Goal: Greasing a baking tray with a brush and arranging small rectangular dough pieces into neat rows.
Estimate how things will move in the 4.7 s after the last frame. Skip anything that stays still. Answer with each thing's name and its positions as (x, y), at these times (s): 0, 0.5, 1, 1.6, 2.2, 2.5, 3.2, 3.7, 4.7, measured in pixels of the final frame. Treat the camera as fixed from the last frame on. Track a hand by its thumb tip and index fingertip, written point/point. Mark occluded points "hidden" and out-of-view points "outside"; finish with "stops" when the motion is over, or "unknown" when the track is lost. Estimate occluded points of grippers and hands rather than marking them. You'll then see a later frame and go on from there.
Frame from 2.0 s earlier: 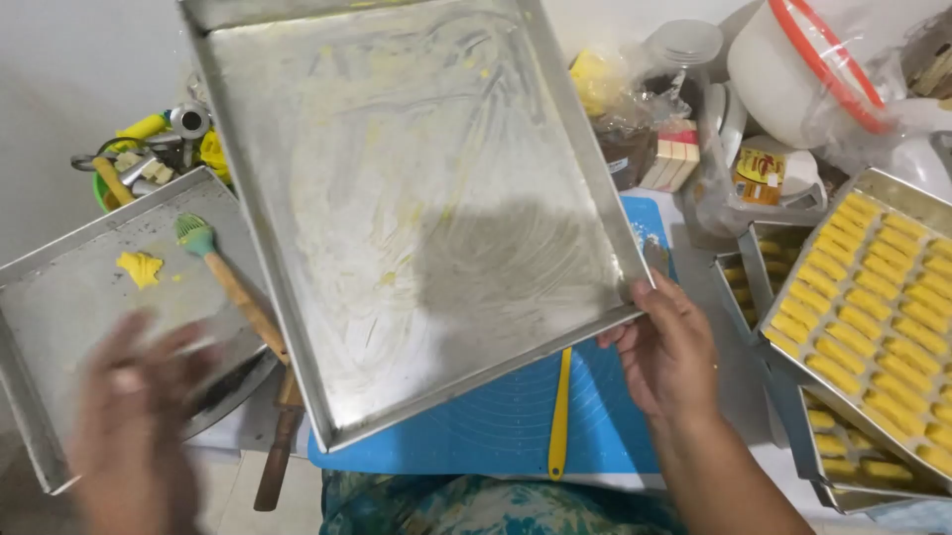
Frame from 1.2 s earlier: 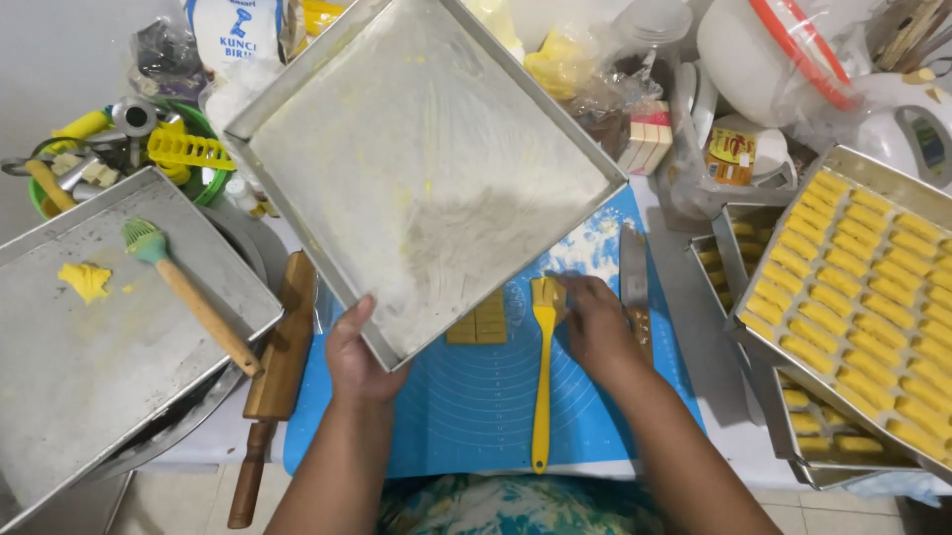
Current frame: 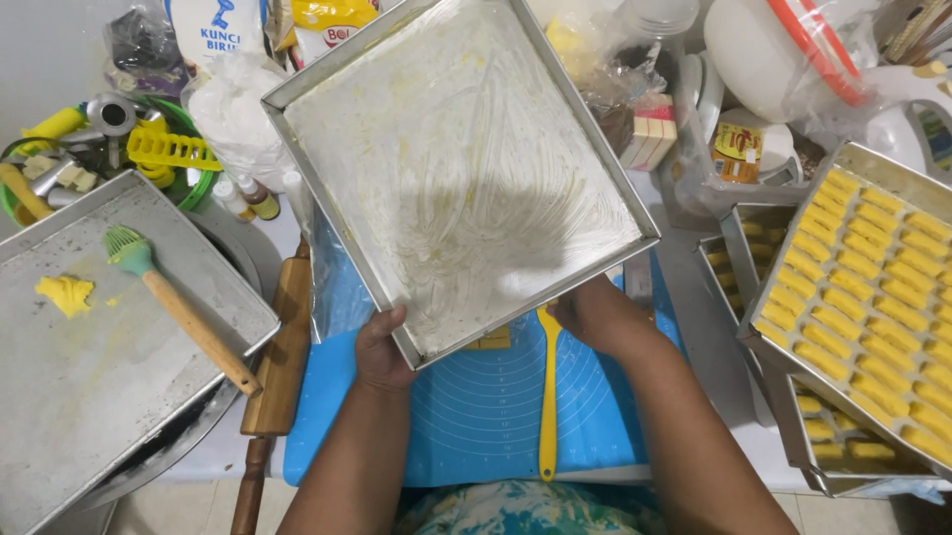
greased metal baking tray: (455, 169) (458, 170) (462, 171) (464, 171) (450, 168) (449, 168) (452, 169) (456, 168) (435, 161)
small rectangular dough piece: hidden (561, 308) (559, 316) (560, 316) (557, 318) (554, 318) (555, 320) (555, 321) (546, 349)
right hand: (554, 314)/(555, 290) (570, 321)/(570, 287) (558, 326)/(564, 311) (560, 328)/(562, 307) (553, 329)/(550, 312) (548, 329)/(548, 313) (556, 332)/(551, 315) (564, 327)/(550, 311) (548, 357)/(541, 338)

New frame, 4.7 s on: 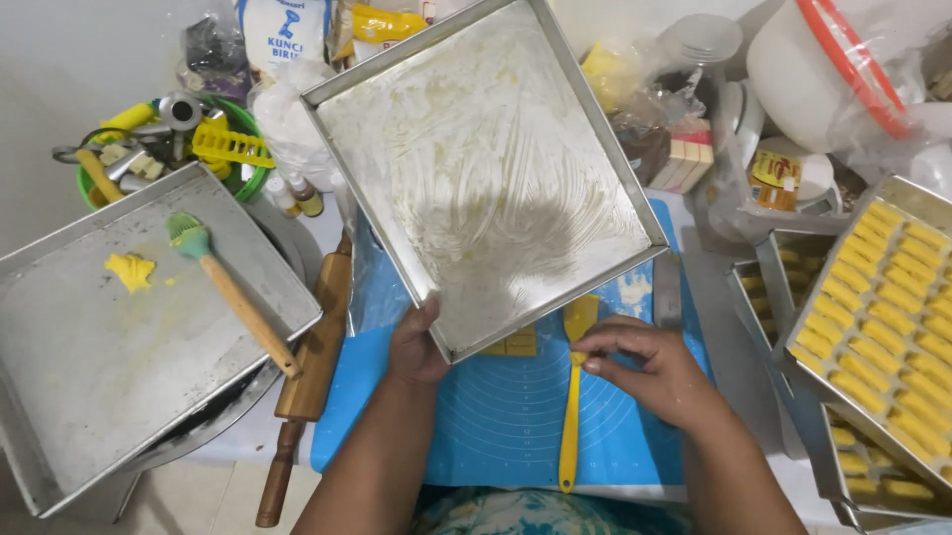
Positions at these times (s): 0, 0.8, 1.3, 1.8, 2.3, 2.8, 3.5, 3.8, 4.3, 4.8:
greased metal baking tray: (480, 169) (493, 176) (488, 178) (466, 167) (455, 162) (460, 165) (463, 167) (465, 167) (465, 169) (491, 176)
small rectangular dough piece: (579, 357) (462, 336) (460, 337) (465, 326) stops
small rectangular dough piece: hidden hidden hidden hidden (568, 303) (573, 311) (581, 324) (579, 324) (573, 337) (452, 322)
right hand: (580, 365)/(574, 346) (472, 335)/(473, 337) (482, 331)/(475, 337) (666, 233)/(645, 220) (563, 311)/(573, 298) (566, 303)/(569, 297) (588, 333)/(578, 299) (582, 333)/(575, 307) (579, 347)/(572, 328) (469, 321)/(461, 314)

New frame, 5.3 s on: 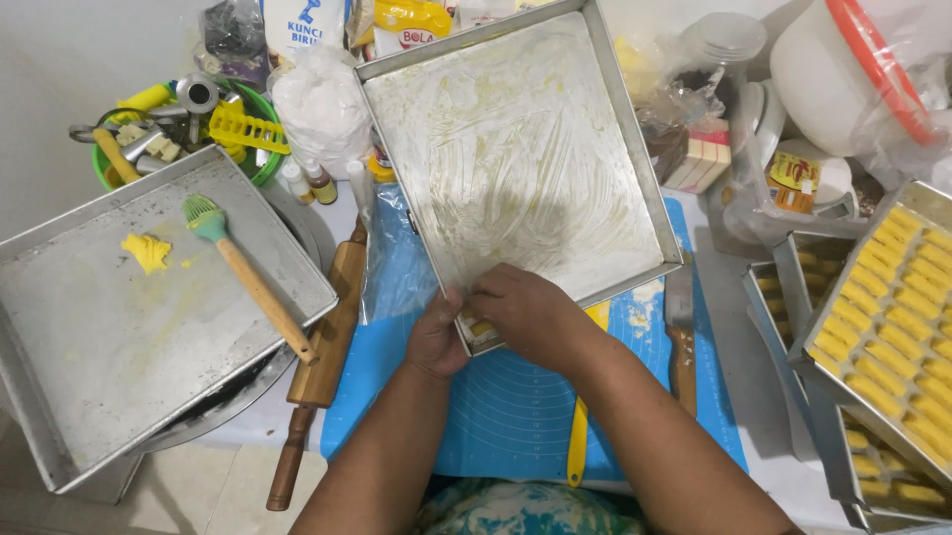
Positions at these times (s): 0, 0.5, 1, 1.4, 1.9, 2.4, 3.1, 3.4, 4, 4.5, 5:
greased metal baking tray: (513, 168) (513, 171) (513, 171) (512, 171) (516, 171) (463, 144) (470, 144) (479, 149) stops
yellow silicone spatula: (580, 407) (580, 407) (580, 407) (580, 407) (580, 407) (580, 407) (632, 375) (669, 325) (679, 275) (659, 271) (639, 280)
left hand: (453, 288)/(481, 260) (456, 286)/(482, 257) (457, 286)/(482, 257) (459, 286)/(483, 253) (454, 287)/(483, 257) (434, 281)/(464, 242) (441, 283)/(467, 249) (446, 282)/(474, 245) (442, 284)/(469, 240) (436, 288)/(462, 240) (434, 290)/(460, 242)
right hand: (487, 310)/(484, 315) (509, 325)/(495, 325) (511, 327)/(492, 325) (522, 304)/(502, 297) (491, 313)/(476, 309) (616, 336)/(617, 322) (620, 386)/(623, 353) (661, 360)/(658, 316) (670, 343)/(670, 288) (647, 323)/(645, 276) (640, 344)/(633, 285)

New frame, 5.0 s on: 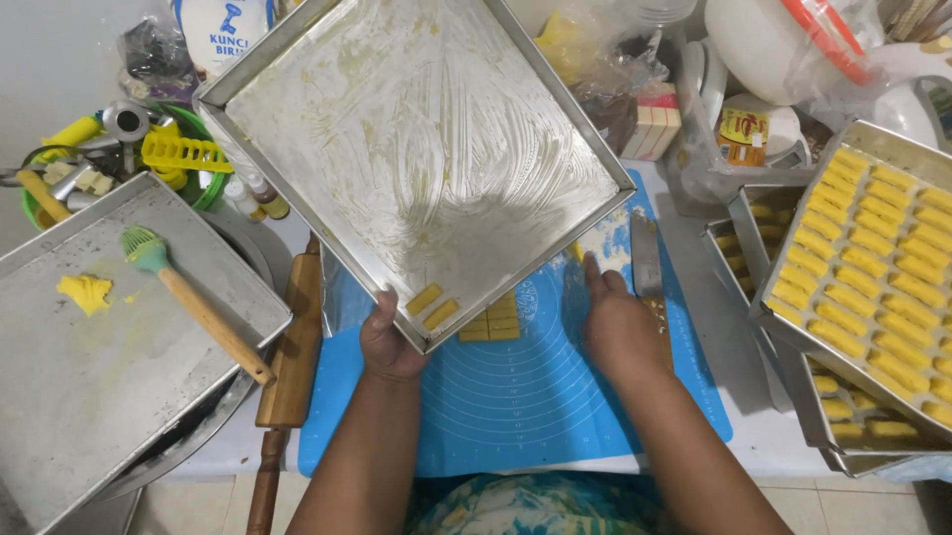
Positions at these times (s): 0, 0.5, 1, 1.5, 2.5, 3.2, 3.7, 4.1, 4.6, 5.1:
yellow silicone spatula: (580, 254) (559, 284) (555, 283) (547, 298) (551, 318) (553, 318) (570, 303) (577, 357) stops
right hand: (607, 319)/(594, 261) (586, 290)/(570, 276) (580, 287)/(561, 275) (574, 303)/(554, 293) (561, 323)/(542, 309) (569, 325)/(554, 311) (579, 314)/(568, 295) (580, 336)/(573, 329) (569, 266)/(555, 256) (558, 262)/(554, 244)

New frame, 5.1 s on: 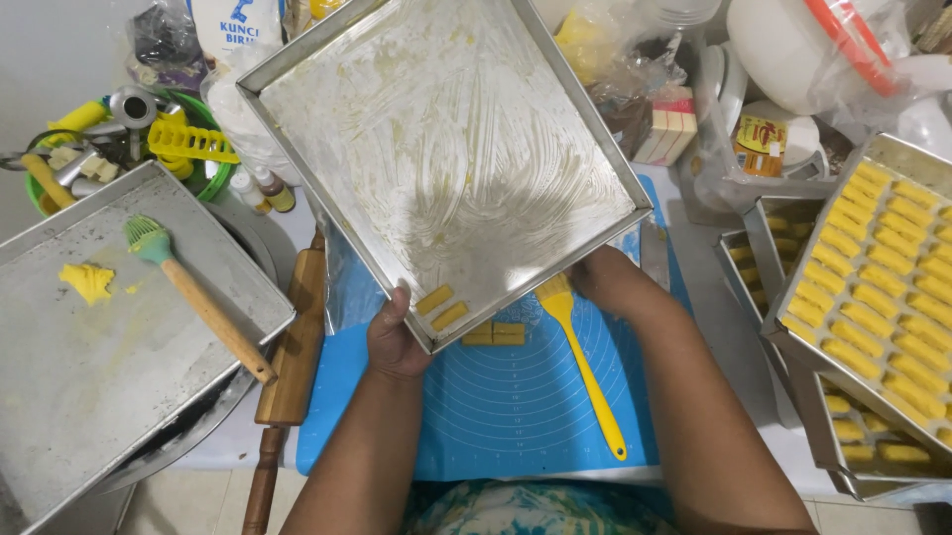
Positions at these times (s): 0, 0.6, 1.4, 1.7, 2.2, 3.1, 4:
greased metal baking tray: (440, 152) (441, 152) (442, 152) (444, 153) (447, 155) (471, 158) (473, 159)
small rectangular dough piece: hidden (579, 266) (596, 338) (586, 331) (585, 332) hidden hidden
left hand: (402, 293)/(430, 242) (400, 291)/(429, 243) (403, 292)/(429, 245) (404, 291)/(431, 245) (407, 290)/(433, 254) (411, 297)/(457, 265) (412, 296)/(462, 271)
right hand: (567, 268)/(563, 248) (570, 280)/(575, 261) (611, 311)/(605, 301) (588, 340)/(590, 321) (587, 340)/(588, 325) (414, 297)/(410, 298) (430, 296)/(427, 302)

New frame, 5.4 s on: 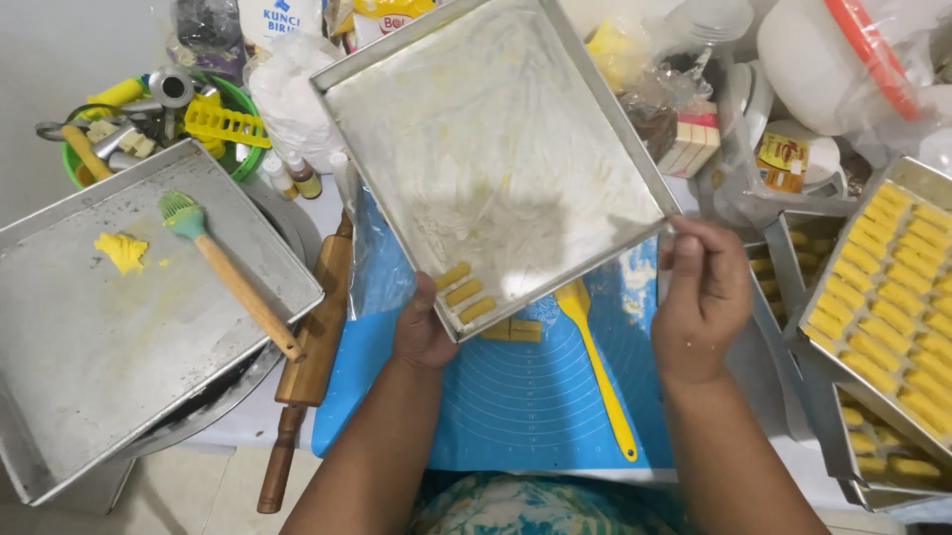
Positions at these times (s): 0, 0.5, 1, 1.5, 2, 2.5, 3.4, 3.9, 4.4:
small rectangular dough piece: hidden (574, 284) (574, 284) (579, 288) (580, 292) (572, 294) (617, 325) (605, 319) (607, 320)
left hand: (417, 253)/(473, 242) (412, 261)/(462, 234) (418, 265)/(460, 231) (421, 266)/(461, 228) (430, 267)/(472, 241) (427, 259)/(472, 242) (434, 276)/(467, 240) stops
right hand: (693, 239)/(674, 221) (605, 276)/(584, 263) (589, 276)/(584, 266) (571, 301)/(583, 269) (570, 308)/(578, 271) (579, 295)/(579, 283) (633, 320)/(626, 311) (600, 324)/(611, 311) (606, 331)/(614, 311)

